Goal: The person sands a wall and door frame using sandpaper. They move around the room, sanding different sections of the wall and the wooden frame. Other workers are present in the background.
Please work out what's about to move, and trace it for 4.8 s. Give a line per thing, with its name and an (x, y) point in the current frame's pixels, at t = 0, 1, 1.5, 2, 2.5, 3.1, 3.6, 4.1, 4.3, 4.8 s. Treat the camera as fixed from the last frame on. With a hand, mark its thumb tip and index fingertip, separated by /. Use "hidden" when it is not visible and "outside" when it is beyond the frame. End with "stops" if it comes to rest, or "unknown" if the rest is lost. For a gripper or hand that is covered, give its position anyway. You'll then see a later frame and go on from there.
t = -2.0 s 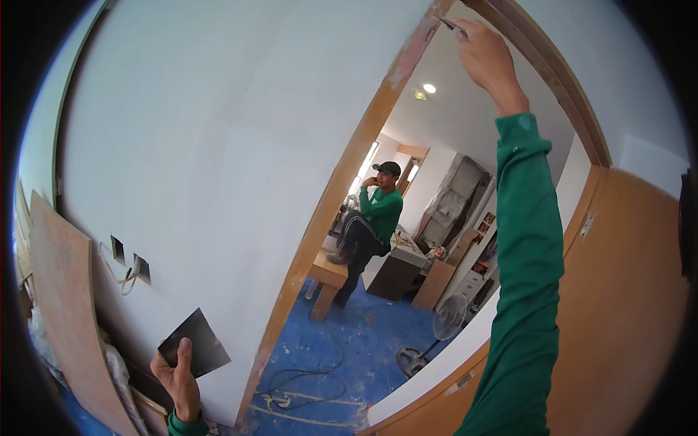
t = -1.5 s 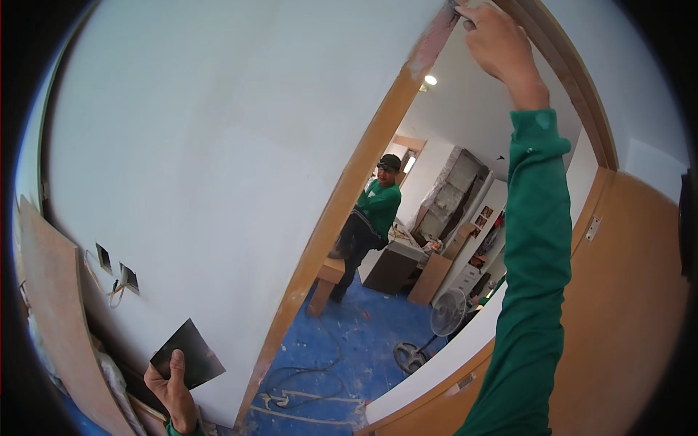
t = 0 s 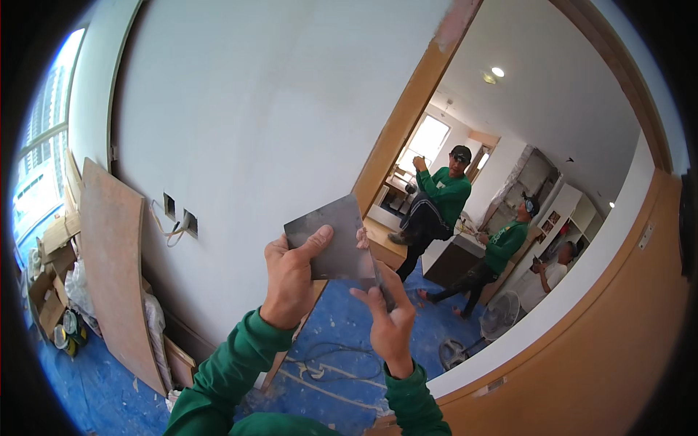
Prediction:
metal scraper blade with pink putty: (329, 238) (247, 298) (242, 294) (245, 293) (249, 266) (309, 265) (209, 335) (253, 384) (258, 396) (240, 372)
plain metal scraper blade: (376, 280) (487, 4) (454, 71) (464, 153) (516, 91) (361, 267) (364, 316) (367, 361) (357, 416) (283, 371)
left hand: (325, 225)/(331, 224) (235, 293)/(238, 288) (231, 288)/(234, 285) (234, 289)/(239, 283) (233, 255)/(249, 249) (306, 260)/(306, 256) (192, 329)/(196, 323) (254, 375)/(262, 368) (249, 395)/(252, 385) (246, 380)/(236, 367)
right hand: (376, 286)/(371, 263) (508, 18)/outside (473, 94)/(451, 61) (470, 177)/(466, 147) (524, 97)/(517, 78) (366, 280)/(351, 261) (400, 402)/(373, 399) (414, 416)/(389, 418) (387, 418)/(365, 415) (294, 361)/(286, 359)

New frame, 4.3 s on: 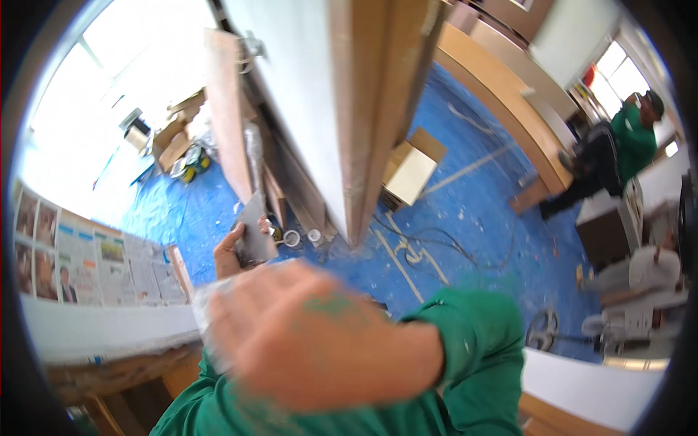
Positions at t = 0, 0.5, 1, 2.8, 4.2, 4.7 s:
metal scraper blade with pink putty: (255, 231) (244, 198) (211, 212) (223, 198) (217, 209) (232, 210)
plain metal scraper blade: (234, 305) (295, 217) (237, 198) (243, 229) (324, 283) (333, 271)
left hand: (243, 225)/(259, 218) (243, 208)/(245, 192) (221, 223)/(221, 213) (219, 193)/(228, 190) (200, 192)/(216, 193) (216, 194)/(232, 197)
right hand: (278, 345)/(249, 315) (312, 211)/(309, 206) (240, 191)/(244, 185) (256, 248)/(256, 234) (333, 280)/(338, 275) (339, 266)/(344, 263)

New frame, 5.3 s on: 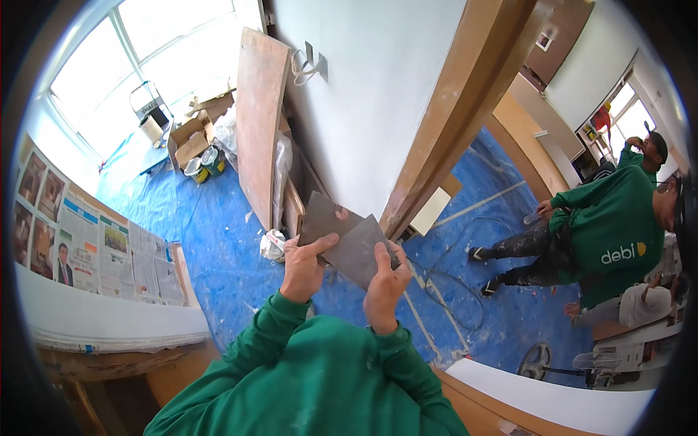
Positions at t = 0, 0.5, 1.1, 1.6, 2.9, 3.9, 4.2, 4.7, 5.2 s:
metal scraper blade with pink putty: (325, 221) (318, 255) (276, 245) (246, 234) (306, 192) (452, 284) (515, 296) (545, 303) (580, 277)
plain metal scraper blade: (361, 252) (349, 268) (300, 252) (264, 238) (328, 206) (464, 314) (513, 326) (548, 344) (574, 306)
left hand: (333, 236)/(333, 223) (322, 271)/(326, 261) (268, 255)/(278, 235) (234, 243)/(243, 229) (288, 212)/(296, 204) (451, 293)/(458, 290) (518, 302)/(516, 299) (549, 296)/(546, 298) (582, 276)/(582, 280)
right hand: (381, 244)/(378, 240) (362, 255)/(365, 252) (390, 242)/(394, 231) (423, 173)/(450, 163) (398, 208)/(402, 202) (474, 323)/(463, 313) (519, 337)/(516, 326) (546, 349)/(550, 347) (570, 316)/(579, 303)

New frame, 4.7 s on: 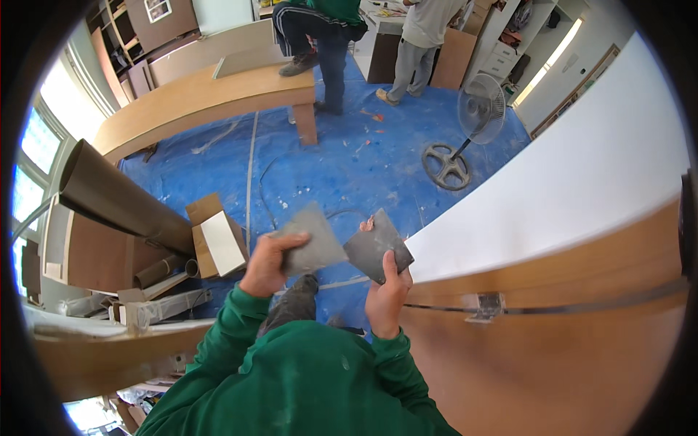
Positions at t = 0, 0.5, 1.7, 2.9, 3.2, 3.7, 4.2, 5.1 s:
metal scraper blade with pink putty: (312, 240) (326, 142) (397, 68) (436, 32) (447, 30) (467, 32) (497, 48) (568, 114)
plain metal scraper blade: (377, 247) (362, 166) (416, 82) (448, 64) (460, 54) (482, 56) (511, 74) (561, 128)
left hand: (302, 235)/(309, 232) (326, 138)/(334, 137) (397, 65)/(400, 66) (435, 29)/(437, 32) (446, 27)/(447, 29) (467, 30)/(468, 32) (499, 46)/(499, 48) (570, 114)/(570, 115)
right hand: (381, 257)/(387, 242) (372, 177)/(361, 158) (411, 81)/(412, 83) (453, 64)/(452, 66) (463, 53)/(461, 55) (485, 55)/(484, 58) (516, 75)/(514, 77) (563, 128)/(562, 132)

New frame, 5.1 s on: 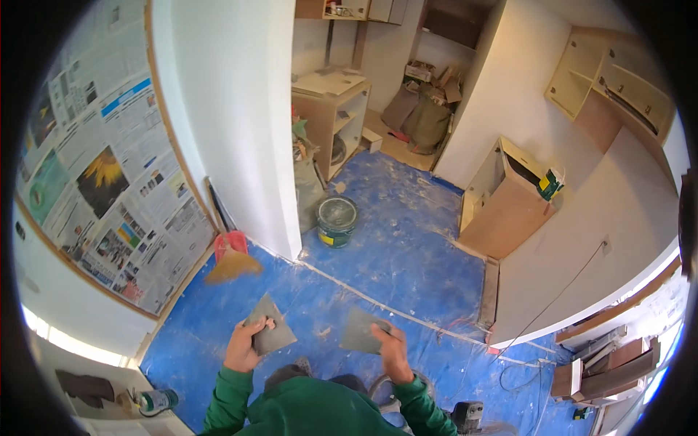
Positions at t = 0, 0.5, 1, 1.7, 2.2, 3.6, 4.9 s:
metal scraper blade with pink putty: (269, 326) (340, 215) (345, 176) (310, 143) (281, 162) (280, 137) (307, 111)
plain metal scraper blade: (363, 331) (409, 268) (415, 179) (392, 155) (342, 134) (302, 121) (301, 112)
left hand: (262, 319)/(267, 319) (336, 208)/(339, 212) (340, 171)/(342, 172) (310, 141)/(309, 144) (274, 156)/(267, 167) (284, 144)/(274, 136) (317, 108)/(308, 113)
right hand: (374, 326)/(369, 321) (419, 265)/(415, 265) (422, 175)/(420, 177) (396, 148)/(395, 150) (345, 129)/(343, 131) (304, 123)/(297, 115) (303, 105)/(294, 111)

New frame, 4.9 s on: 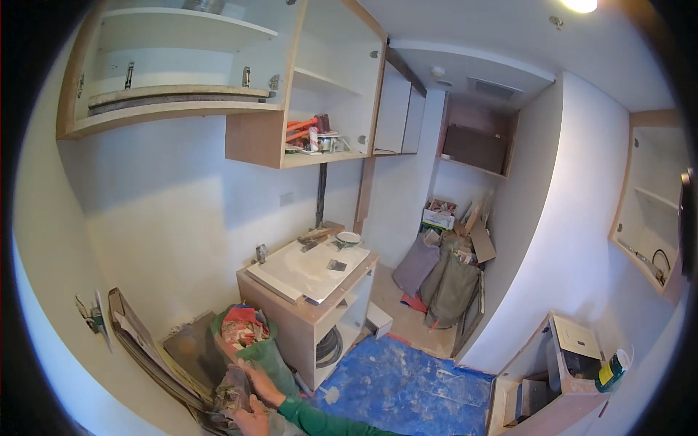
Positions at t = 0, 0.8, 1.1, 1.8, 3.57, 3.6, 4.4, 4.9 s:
metal scraper blade with pink putty: (237, 397) (214, 390) (233, 391) (235, 394) (227, 402) (228, 398) (221, 387) (231, 384)
plain metal scraper blade: (238, 374) (232, 390) (236, 371) (238, 379) (226, 383) (228, 381) (276, 387) (249, 416)
left hand: (253, 396)/(242, 392) (209, 389)/(208, 393) (235, 393)/(232, 399) (246, 398)/(236, 390) (241, 402)/(231, 398) (246, 406)/(235, 402) (206, 377)/(209, 377) (246, 380)/(250, 382)
right hand: (239, 364)/(228, 367) (227, 392)/(228, 387) (245, 370)/(237, 371) (230, 389)/(233, 369) (224, 376)/(227, 376) (225, 372)/(228, 374) (284, 376)/(279, 376) (255, 402)/(250, 399)

